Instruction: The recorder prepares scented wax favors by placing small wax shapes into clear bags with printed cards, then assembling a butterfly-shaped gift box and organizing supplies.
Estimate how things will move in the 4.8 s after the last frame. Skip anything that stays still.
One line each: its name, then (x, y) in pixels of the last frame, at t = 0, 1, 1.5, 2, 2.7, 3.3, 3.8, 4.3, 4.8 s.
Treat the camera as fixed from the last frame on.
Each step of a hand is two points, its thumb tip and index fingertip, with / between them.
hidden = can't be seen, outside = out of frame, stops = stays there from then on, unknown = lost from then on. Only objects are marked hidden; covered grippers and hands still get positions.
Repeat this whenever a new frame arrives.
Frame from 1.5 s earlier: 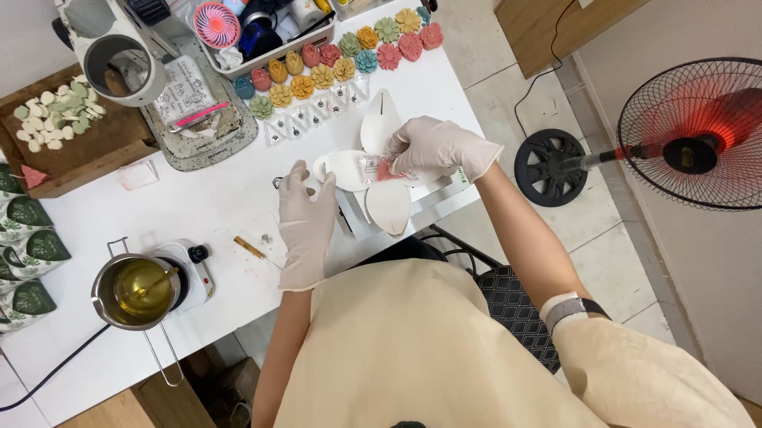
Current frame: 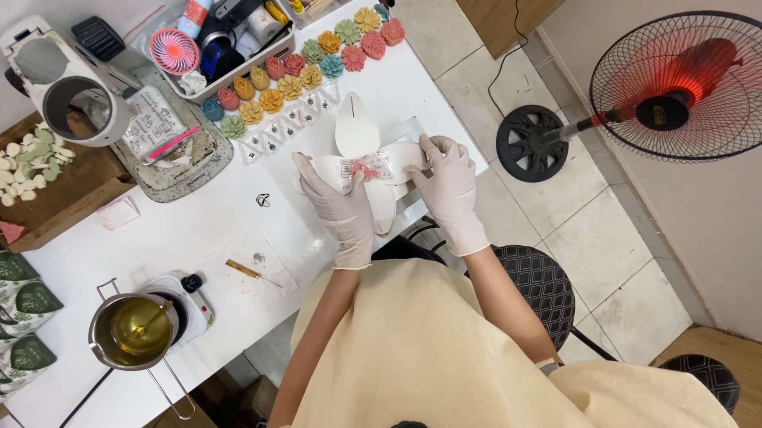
left hand: (363, 171)/(296, 156) (369, 168)/(304, 152) (370, 168)/(307, 153) (372, 166)/(301, 153) (373, 172)/(352, 138) (380, 177)/(369, 137) (383, 179)/(372, 138) (363, 171)/(359, 162) (345, 185)/(329, 156)
right hand: (410, 173)/(422, 137) (419, 165)/(436, 146) (426, 162)/(433, 149) (386, 172)/(401, 150) (387, 176)/(390, 142) (384, 184)/(376, 156) (385, 162)/(386, 150) (382, 169)/(375, 160) (378, 168)/(378, 160)

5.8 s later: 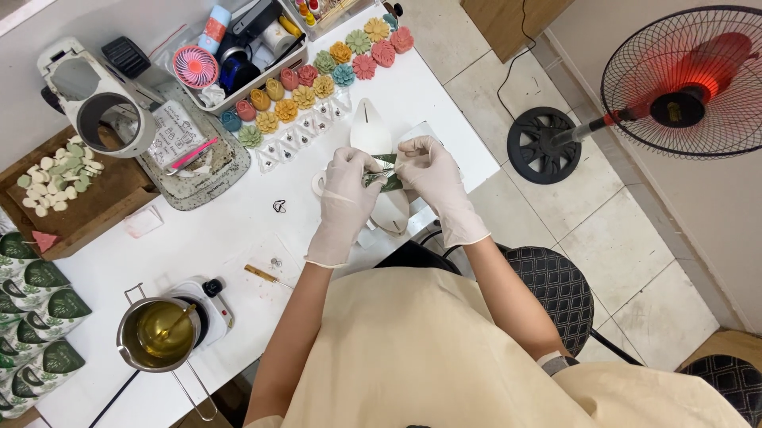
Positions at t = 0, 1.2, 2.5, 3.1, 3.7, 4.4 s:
green and white butterfly gift box: (381, 172) (378, 175) (386, 176) (393, 175) (387, 183) (262, 264)
left hand: (383, 182)/(374, 169) (322, 180)/(323, 165) (390, 182)/(384, 165) (394, 185)/(391, 172) (387, 208)/(369, 154) (287, 279)/(220, 259)
right hand: (401, 169)/(402, 150) (389, 170)/(382, 162) (400, 168)/(404, 160) (410, 169)/(415, 162) (405, 183)/(401, 172) (277, 261)/(267, 255)

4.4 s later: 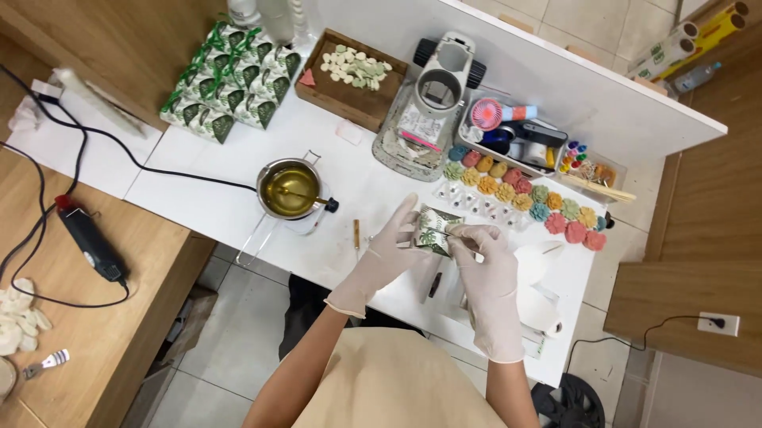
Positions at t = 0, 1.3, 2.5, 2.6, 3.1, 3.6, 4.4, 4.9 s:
green and white butterfly gift box: (436, 232) (264, 130) (278, 133) (280, 134) (278, 131) (255, 142) stops
left hand: (428, 255)/(417, 200) (266, 154)/(265, 150) (255, 142)/(248, 131) (257, 143)/(250, 130) (267, 145)/(264, 142) (256, 153)/(251, 148) (335, 144)/(309, 145) (414, 147)/(422, 144)
right hand: (454, 243)/(455, 234) (265, 128)/(272, 120) (301, 118)/(309, 119) (306, 121)/(313, 120) (297, 118)/(314, 113) (290, 118)/(308, 108) (326, 259)/(355, 230) (416, 287)/(419, 280)

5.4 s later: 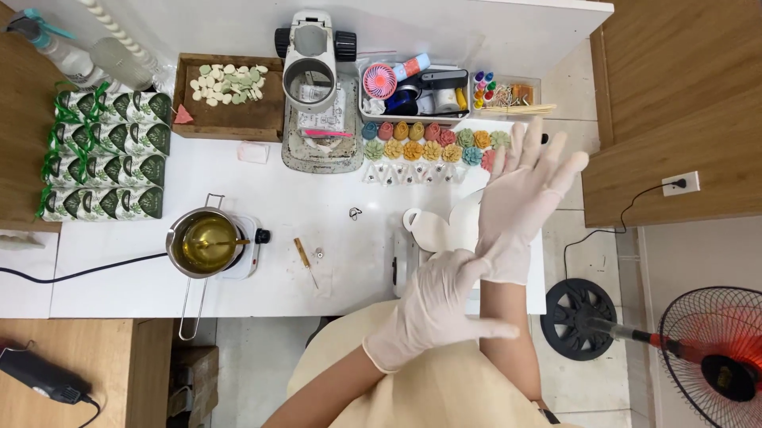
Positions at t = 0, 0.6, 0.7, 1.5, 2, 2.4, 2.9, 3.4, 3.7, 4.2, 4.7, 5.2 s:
clear bag with printed card: hidden hidden hidden hidden hidden hidden hidden hidden (360, 178) (380, 226) (390, 226) (375, 242)
left hand: (511, 331)/(485, 265) (469, 263)/(467, 235) (458, 249)/(470, 239) (394, 179)/(392, 161) (324, 117)/(322, 116) (329, 110)/(322, 113) (325, 110)/(324, 112) (322, 125)/(314, 120) (350, 170)/(351, 170) (376, 220)/(368, 218) (374, 227)/(365, 225) (356, 218)/(344, 210)
right hand: (581, 161)/(552, 125) (566, 137)/(539, 113) (558, 133)/(524, 109) (572, 141)/(530, 109) (592, 170)/(556, 152) (591, 162)/(552, 148) (581, 161)/(542, 147) (547, 157)/(520, 148) (403, 182)/(401, 164) (396, 223)/(395, 205) (419, 216)/(411, 216) (418, 227)/(413, 218)

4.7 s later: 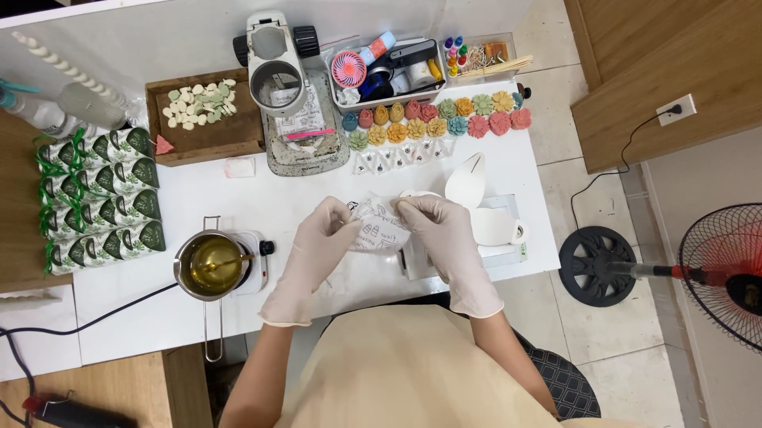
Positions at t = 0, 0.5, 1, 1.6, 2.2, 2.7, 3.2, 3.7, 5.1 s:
clear bag with printed card: (377, 225) (366, 243) (370, 235) (391, 223) (384, 209) (371, 215) (381, 218) (379, 229) (134, 291)
left hand: (362, 229)/(353, 230) (341, 225)/(328, 219) (387, 239)/(361, 226) (404, 230)/(392, 219) (385, 216)/(391, 210) (371, 206)/(341, 172) (373, 228)/(348, 179) (376, 249)/(334, 210) (116, 281)/(121, 256)
right hand: (402, 209)/(396, 210) (404, 220)/(398, 212) (393, 234)/(387, 227) (413, 244)/(409, 232) (393, 242)/(390, 232) (384, 231)/(388, 202) (401, 224)/(398, 206) (400, 226)/(388, 210) (147, 278)/(134, 270)

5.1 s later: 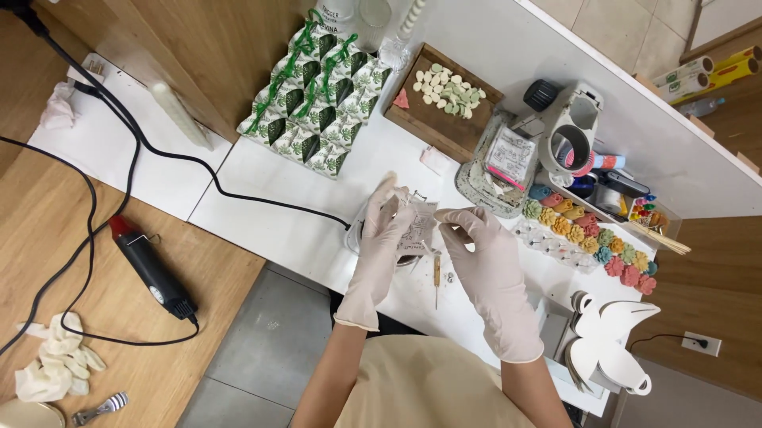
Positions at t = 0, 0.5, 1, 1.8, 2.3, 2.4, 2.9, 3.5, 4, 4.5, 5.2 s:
clear bag with printed card: (412, 226) (339, 192) (315, 192) (405, 183) (529, 251) (557, 267) (618, 305) (642, 337) (598, 333) (581, 309) (634, 346)
pink triangular wax piece: (401, 100) (401, 100) (422, 134) (476, 222) (518, 288) (533, 296) (589, 321) (626, 334) (576, 314) (557, 291) hidden
left hand: (407, 207)/(404, 183) (327, 189)/(326, 161) (286, 187)/(297, 167) (377, 181)/(376, 156) (521, 262)/(495, 213) (546, 281)/(524, 227) (617, 325)/(580, 282) (646, 345)/(644, 320) (605, 334)/(593, 316) (573, 303)/(570, 287) (631, 373)/(629, 324)
right hand: (445, 231)/(441, 216) (421, 175)/(422, 153) (417, 102)/(423, 102) (497, 226)/(493, 202) (543, 292)/(538, 287) (559, 302)/(554, 297) (608, 358)/(610, 328) (620, 358)/(634, 339) (583, 341)/(586, 327) (582, 338)/(578, 308) (641, 346)/(643, 334)

